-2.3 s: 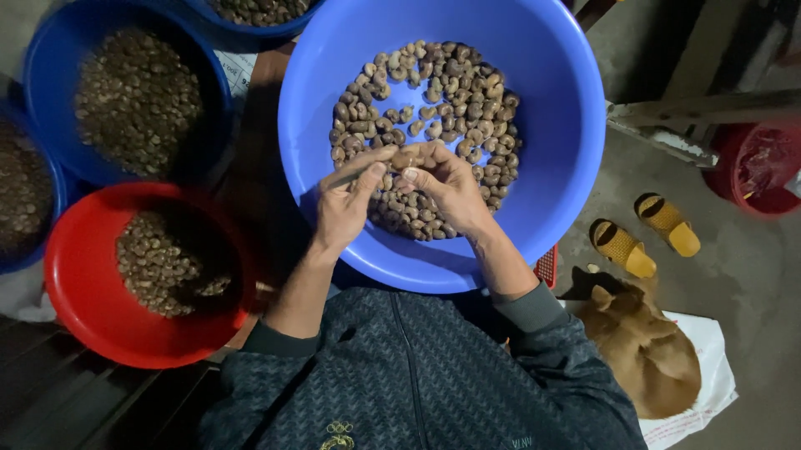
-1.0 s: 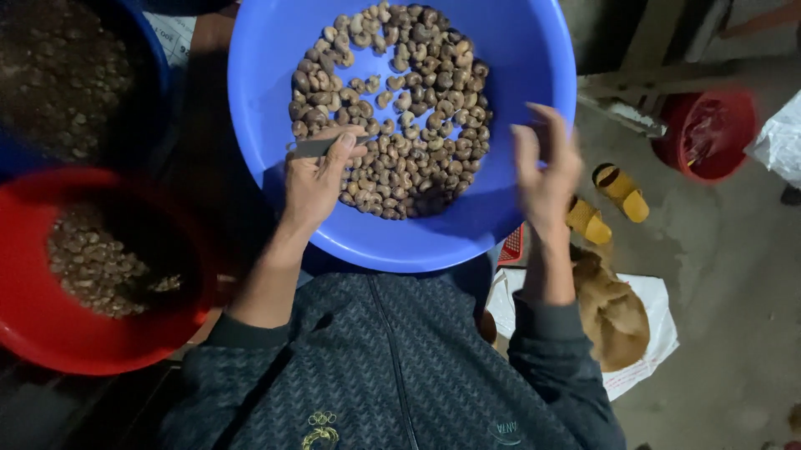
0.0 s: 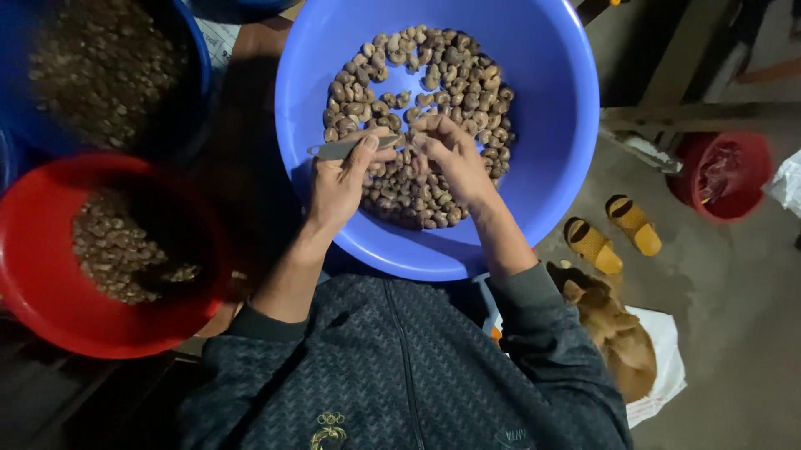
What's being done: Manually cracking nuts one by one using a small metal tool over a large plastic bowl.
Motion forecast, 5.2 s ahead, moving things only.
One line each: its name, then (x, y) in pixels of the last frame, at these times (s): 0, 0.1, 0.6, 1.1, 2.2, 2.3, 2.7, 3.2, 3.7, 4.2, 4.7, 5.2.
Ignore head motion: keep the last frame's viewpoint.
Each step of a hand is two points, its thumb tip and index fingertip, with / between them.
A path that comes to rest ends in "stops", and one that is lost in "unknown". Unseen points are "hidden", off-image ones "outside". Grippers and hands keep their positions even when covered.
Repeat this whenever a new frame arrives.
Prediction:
small metal knife: (348, 149) (347, 151) (355, 156) (360, 159) (358, 161) (358, 162) (359, 164) (356, 158) (356, 152) (358, 153) (356, 149) (359, 156)
brown cashew nut: (414, 140) (411, 142) (403, 142) (406, 135) (401, 143) (400, 141) (404, 143) (438, 143) hidden hidden hidden hidden
left hand: (371, 140)/(388, 129) (371, 140)/(390, 128) (383, 150)/(395, 133) (384, 153)/(399, 136) (383, 149)/(397, 133) (388, 152)/(400, 134) (389, 154)/(404, 139) (380, 150)/(395, 139) (385, 144)/(398, 138) (384, 149)/(395, 144) (383, 144)/(396, 144) (386, 146)/(401, 132)
right hand: (417, 137)/(414, 128) (418, 143)/(408, 126) (416, 148)/(404, 129) (421, 139)/(407, 125) (405, 150)/(399, 121) (405, 150)/(399, 121) (414, 148)/(399, 124) (440, 146)/(425, 133) (573, 217)/(585, 212) (476, 138)/(484, 122) (440, 147)/(460, 133) (416, 148)/(403, 124)

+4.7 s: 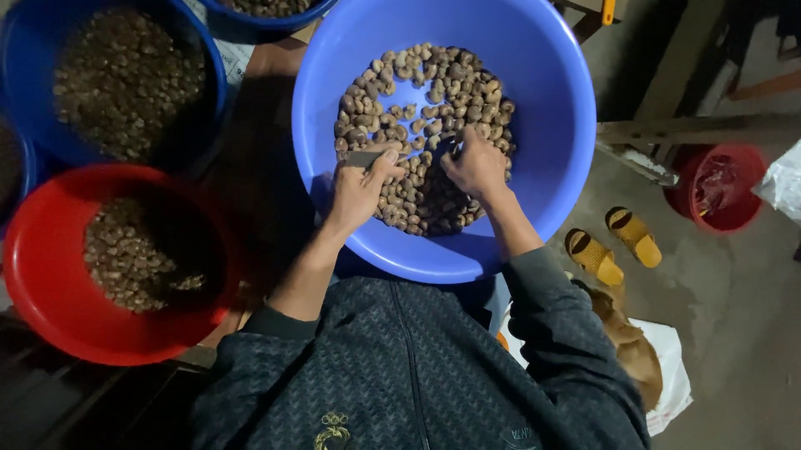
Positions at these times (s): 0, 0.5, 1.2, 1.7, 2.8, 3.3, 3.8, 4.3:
right hand: (446, 159)/(465, 145) (425, 158)/(412, 135) (408, 170)/(417, 139) (406, 171)/(416, 145) (403, 167)/(422, 150) (399, 168)/(416, 152) (400, 169)/(411, 157) (413, 163)/(408, 150)

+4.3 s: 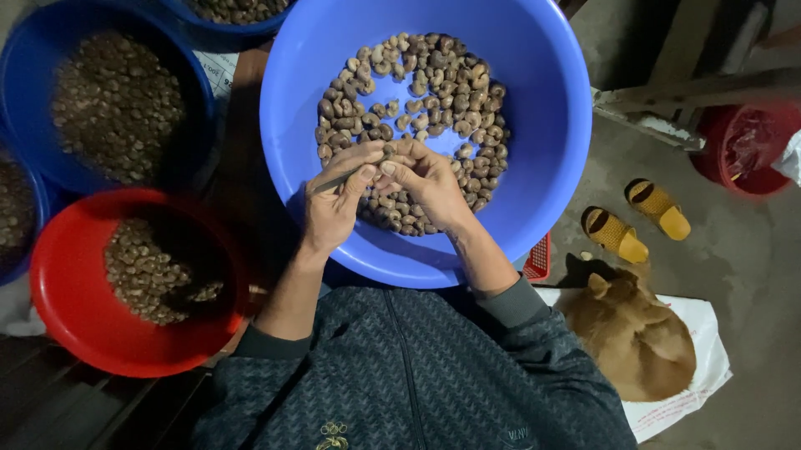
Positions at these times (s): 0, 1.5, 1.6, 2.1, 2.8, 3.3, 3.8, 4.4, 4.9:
right hand: (387, 166)/(383, 151) (497, 131)/(502, 112) (471, 136)/(477, 119) (429, 145)/(434, 136) (397, 167)/(390, 137) (383, 173)/(393, 148) (384, 170)/(399, 157) (383, 171)/(398, 154) (385, 172)/(386, 145)

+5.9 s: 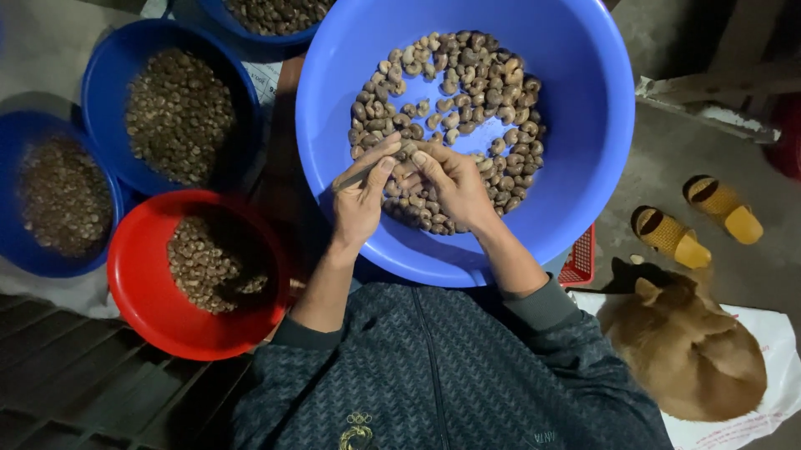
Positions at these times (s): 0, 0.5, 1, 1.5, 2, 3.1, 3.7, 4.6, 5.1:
brown cashew nut: (407, 151) (406, 152) (408, 152) (406, 154) (414, 152) (417, 152) (639, 194) hidden hidden
right hand: (413, 156)/(401, 151) (420, 155)/(418, 149) (422, 156)/(421, 145) (417, 160)/(417, 143) (414, 158)/(421, 142) (417, 163)/(423, 149) (631, 190)/(642, 195) (501, 102)/(502, 68) (415, 151)/(414, 139)

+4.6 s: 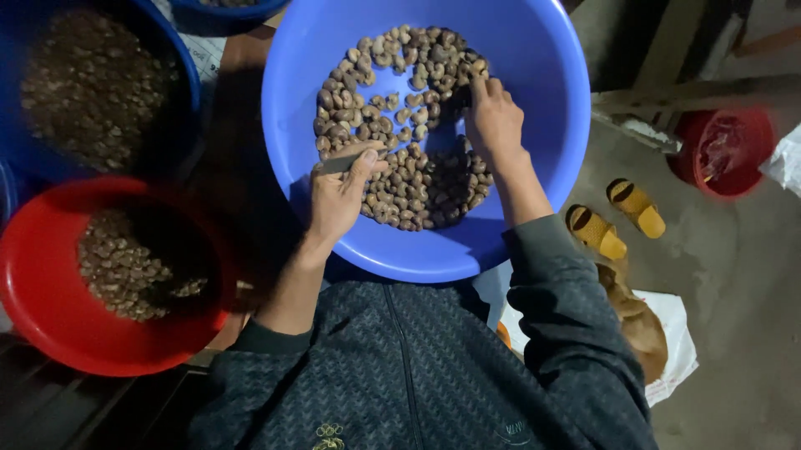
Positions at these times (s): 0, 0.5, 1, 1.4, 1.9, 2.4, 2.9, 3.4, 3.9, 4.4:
left hand: (373, 157)/(381, 145) (370, 149)/(381, 136) (376, 154)/(386, 137) (376, 157)/(387, 139) (371, 157)/(383, 139) (368, 155)/(379, 138) (367, 154)/(382, 140) (381, 162)/(396, 150) (379, 158)/(395, 150) (376, 157)/(390, 144)
right hand: (476, 106)/(479, 73) (399, 146)/(397, 133) (400, 150)/(396, 133) (407, 154)/(393, 132) (407, 156)/(392, 129) (403, 159)/(392, 131) (399, 161)/(393, 137) (399, 163)/(399, 138) (402, 169)/(402, 143) (396, 169)/(396, 139)

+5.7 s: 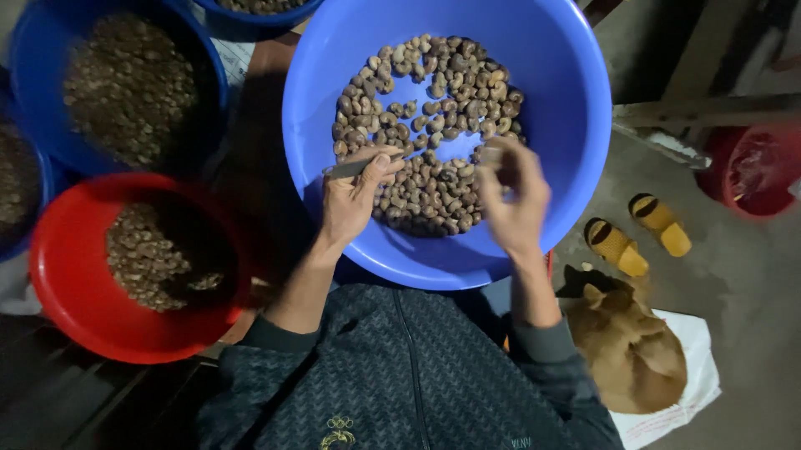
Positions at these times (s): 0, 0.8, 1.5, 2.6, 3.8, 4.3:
right hand: (476, 165)/(491, 139) (572, 227)/(608, 219) (482, 143)/(494, 113) (414, 151)/(402, 139) (410, 165)/(408, 132) (407, 167)/(405, 131)

